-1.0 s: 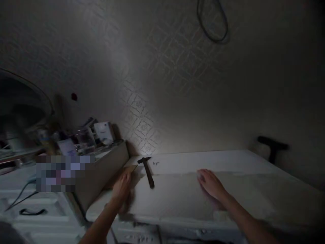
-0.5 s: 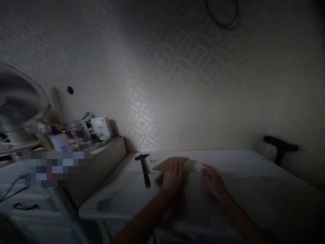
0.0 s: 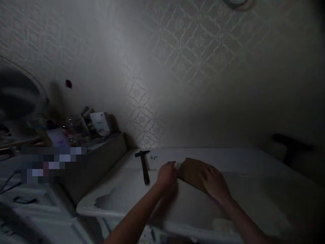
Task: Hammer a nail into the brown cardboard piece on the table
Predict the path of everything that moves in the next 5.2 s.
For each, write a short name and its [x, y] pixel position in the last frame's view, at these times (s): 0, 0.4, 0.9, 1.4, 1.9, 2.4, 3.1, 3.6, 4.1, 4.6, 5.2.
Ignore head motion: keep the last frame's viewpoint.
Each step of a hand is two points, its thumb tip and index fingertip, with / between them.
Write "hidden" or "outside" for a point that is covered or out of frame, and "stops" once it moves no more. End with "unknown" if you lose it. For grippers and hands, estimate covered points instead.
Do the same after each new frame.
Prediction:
left hand: [174, 170]/[176, 162] [147, 161]/[149, 158] [156, 157]/[156, 156] [156, 156]/[156, 157] [163, 154]/[164, 155] [177, 165]/[178, 166] [181, 169]/[181, 169] stops
right hand: [201, 173]/[202, 167] [199, 173]/[195, 167] stops

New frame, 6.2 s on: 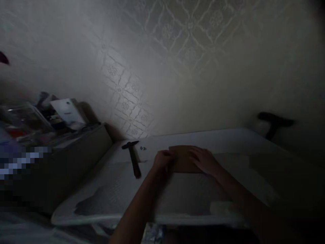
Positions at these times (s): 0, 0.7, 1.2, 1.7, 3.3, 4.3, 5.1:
dark hammer: [134, 159] [132, 156] [127, 151] [171, 143] [196, 153] stops
left hand: [176, 157]/[175, 156] [138, 163]/[132, 161] [132, 156]/[134, 157] [173, 163]/[173, 151] [174, 160]/[174, 159] stops

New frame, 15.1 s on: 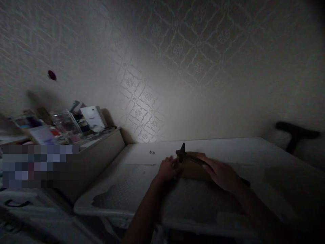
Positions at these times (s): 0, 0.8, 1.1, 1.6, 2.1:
dark hammer: [204, 163] [217, 159] [222, 159] [227, 162] [221, 159]
left hand: [182, 169]/[178, 160] [182, 168]/[178, 161] [182, 168]/[178, 161] [173, 159]/[171, 155] [148, 153]/[149, 151]
right hand: [205, 165]/[198, 158] [215, 159]/[211, 151] [219, 159]/[219, 152] [226, 162]/[224, 159] [215, 159]/[214, 153]

